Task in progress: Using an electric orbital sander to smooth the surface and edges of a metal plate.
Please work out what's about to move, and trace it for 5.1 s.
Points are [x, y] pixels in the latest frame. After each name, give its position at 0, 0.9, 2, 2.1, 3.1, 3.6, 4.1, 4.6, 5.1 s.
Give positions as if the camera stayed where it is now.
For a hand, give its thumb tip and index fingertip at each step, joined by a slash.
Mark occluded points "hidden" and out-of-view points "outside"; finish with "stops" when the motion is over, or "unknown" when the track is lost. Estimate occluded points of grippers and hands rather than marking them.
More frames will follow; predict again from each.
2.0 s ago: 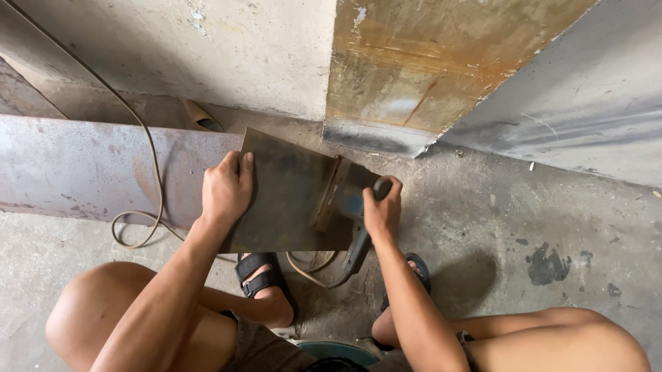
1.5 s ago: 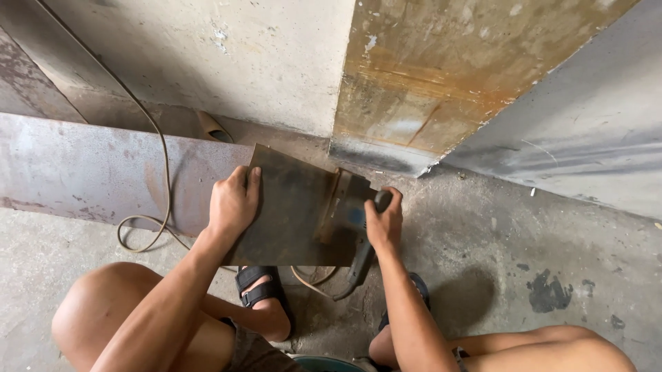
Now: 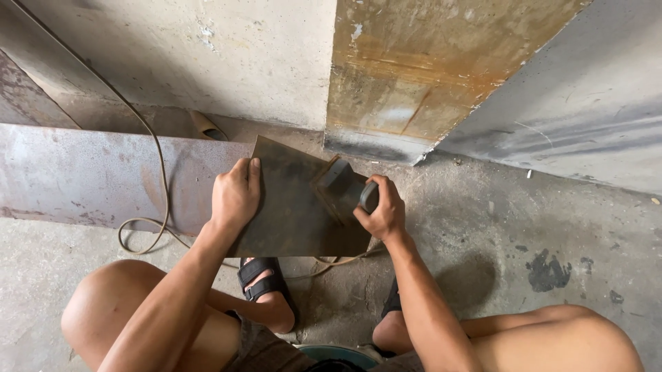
dark rectangular metal plate: [298, 203] [303, 201] [310, 204] [309, 205] [307, 201] [308, 203] [303, 206] [307, 208] [316, 210]
corded electric orbital sander: [349, 195] [322, 204] [340, 199] [339, 198] [348, 224] [342, 216] [352, 188] [362, 177] [377, 173]
left hand: [254, 162]/[256, 172] [264, 167]/[264, 171] [271, 167]/[267, 172] [268, 168]/[265, 173] [265, 162]/[257, 173] [266, 163]/[258, 174] [259, 165]/[254, 175] [263, 172]/[257, 178] [273, 177]/[267, 181]
right hand: [360, 207]/[369, 183] [336, 225]/[340, 203] [351, 220]/[358, 197] [352, 219]/[359, 195] [355, 222]/[369, 203] [352, 203]/[370, 192] [367, 169]/[385, 166] [381, 157]/[399, 155] [399, 155]/[418, 154]

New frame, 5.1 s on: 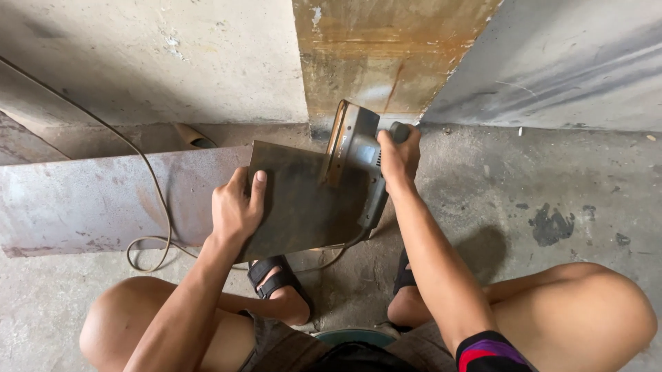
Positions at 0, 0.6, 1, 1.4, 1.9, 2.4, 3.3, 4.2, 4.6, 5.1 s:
corded electric orbital sander: [363, 155] [371, 155] [362, 160] [338, 216] [333, 212] [335, 201] [334, 202] [319, 227] [327, 200] [338, 201]
left hand: [259, 175]/[255, 180] [267, 174]/[260, 178] [263, 175]/[255, 179] [258, 169]/[251, 175] [258, 167]/[251, 174] [256, 169]/[248, 178] [247, 169]/[243, 177] [252, 173]/[244, 175] [257, 171]/[248, 174] [257, 171]/[248, 178]
right hand: [381, 134]/[401, 129] [390, 138]/[407, 135] [377, 145]/[398, 142] [347, 200]/[366, 192] [344, 197]/[363, 185] [345, 184]/[363, 173] [340, 182]/[359, 169] [325, 214]/[342, 198] [334, 186]/[353, 170] [345, 185]/[364, 171]

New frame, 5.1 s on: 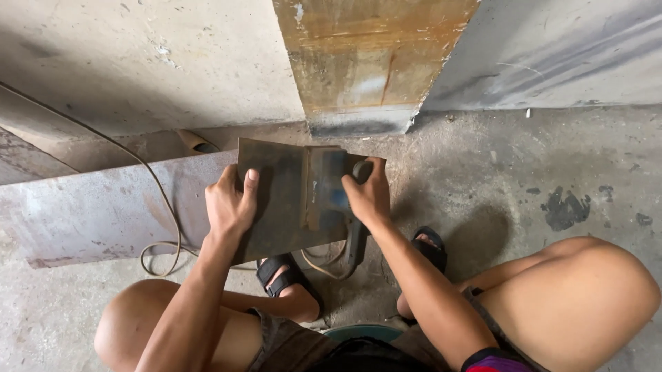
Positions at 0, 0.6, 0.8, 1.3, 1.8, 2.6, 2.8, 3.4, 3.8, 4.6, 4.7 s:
dark rectangular metal plate: [300, 197] [299, 199] [295, 202] [295, 203] [295, 204] [297, 201] [296, 201] [292, 202] [294, 197] [285, 192] [284, 191]
corded electric orbital sander: [336, 196] [330, 201] [344, 209] [343, 205] [337, 206] [341, 198] [329, 211] [338, 210] [320, 206] [323, 205] [330, 200]
left hand: [252, 172]/[244, 179] [252, 173]/[245, 177] [247, 175]/[241, 182] [247, 177]/[241, 185] [247, 177]/[240, 184] [252, 172]/[245, 179] [252, 170]/[243, 181] [245, 171]/[237, 185] [245, 163]/[239, 177] [191, 159]/[223, 157] [184, 164]/[223, 155]
right hand: [342, 180]/[362, 165] [338, 184]/[355, 169] [349, 192]/[364, 182] [348, 188]/[363, 178] [343, 189]/[358, 177] [346, 180]/[361, 170] [334, 195]/[350, 182] [341, 189]/[357, 180] [327, 190]/[341, 173] [317, 183]/[332, 164] [329, 178]/[345, 162]

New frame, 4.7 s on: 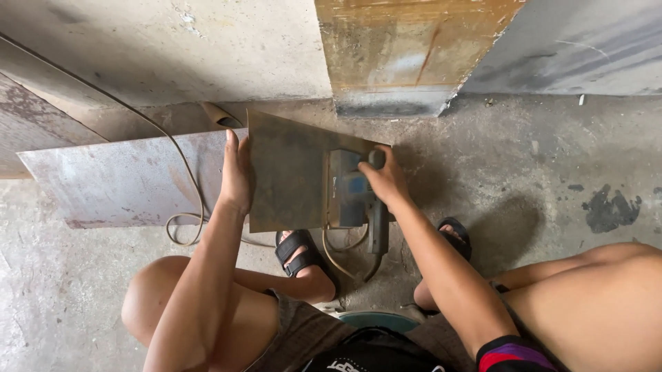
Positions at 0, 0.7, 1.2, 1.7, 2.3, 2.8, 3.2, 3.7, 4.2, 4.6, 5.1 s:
dark rectangular metal plate: [307, 176] [304, 175] [315, 178] [318, 171] [315, 167] [319, 167] [311, 173] [314, 175] [310, 178] [310, 179] [305, 177]
corded electric orbital sander: [355, 188] [333, 167] [361, 172] [353, 180] [364, 184] [378, 186] [331, 169] [335, 155] [338, 153] [307, 171] [309, 171]
left hand: [209, 143]/[247, 135] [217, 131]/[260, 128] [222, 123]/[260, 123] [225, 129]/[262, 124] [235, 115]/[269, 113] [238, 114]/[274, 111] [231, 118]/[255, 120] [231, 116]/[257, 115] [223, 122]/[251, 120] [203, 135]/[256, 124] [201, 138]/[265, 123]
right hand: [356, 165]/[373, 148] [331, 139]/[357, 106] [366, 148]/[385, 123] [351, 159]/[369, 127] [369, 162]/[385, 134] [388, 167]/[404, 145] [327, 144]/[345, 115] [334, 129]/[351, 101] [334, 125]/[351, 97] [299, 145]/[310, 104] [305, 141]/[327, 102]

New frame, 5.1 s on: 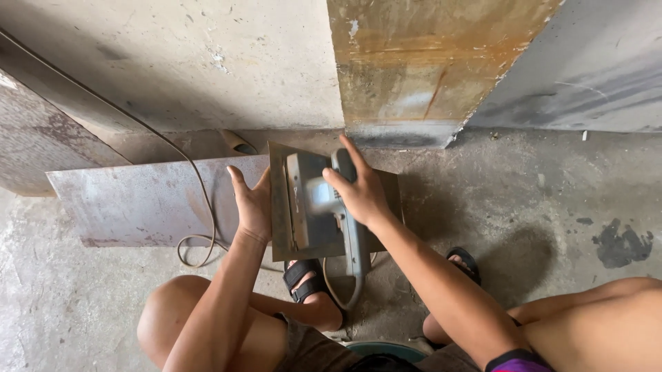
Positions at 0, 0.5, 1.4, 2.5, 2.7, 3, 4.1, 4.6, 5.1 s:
dark rectangular metal plate: [319, 205] [314, 204] [313, 202] [326, 205] [321, 204] [330, 197] [355, 176] [354, 188] [358, 157]
corded electric orbital sander: [324, 199] [324, 204] [332, 206] [399, 227] [409, 217] [436, 201] [495, 235] [508, 237] [554, 250]
left hand: [226, 166]/[283, 153] [229, 163]/[281, 148] [234, 154]/[279, 140] [293, 188]/[270, 179] [273, 174]/[264, 182] [292, 178]/[286, 175] [348, 147]/[345, 118] [368, 170]/[353, 154] [292, 182]/[270, 189]
right hand: [322, 172]/[342, 135] [317, 175]/[339, 140] [336, 183]/[349, 146] [413, 203]/[432, 188] [425, 197]/[441, 182] [468, 189]/[465, 180] [539, 217]/[504, 227] [552, 226]/[523, 235] [614, 254]/[576, 245]

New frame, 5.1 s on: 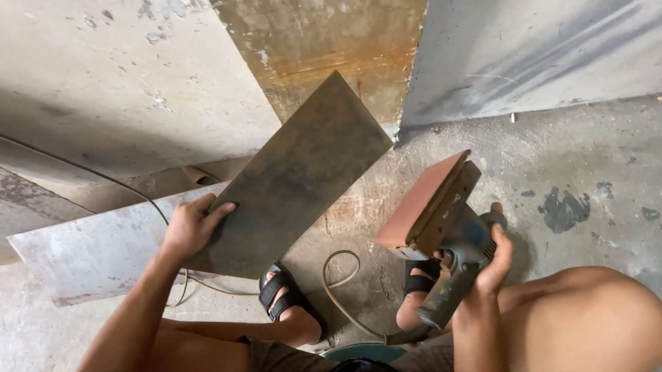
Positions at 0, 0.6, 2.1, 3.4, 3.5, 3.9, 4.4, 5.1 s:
dark rectangular metal plate: [292, 176] [311, 165] [281, 167] [271, 218] [271, 219] [260, 217] [256, 214] [264, 214]
corded electric orbital sander: [452, 227] [419, 242] [405, 242] [341, 246] [328, 247] [296, 226] [280, 218] [308, 212]
left hand: [232, 207]/[212, 218] [281, 223]/[280, 239] [259, 128]/[252, 138] [224, 199]/[228, 200] [222, 199]/[228, 201] [218, 189]/[233, 193] [205, 188]/[225, 196] [212, 189]/[228, 193]
right hand: [492, 221]/[470, 219] [452, 235]/[434, 244] [437, 230]/[434, 221] [343, 222]/[364, 194] [331, 223]/[352, 194] [297, 201]/[315, 174] [275, 197]/[297, 165] [307, 187]/[323, 169]

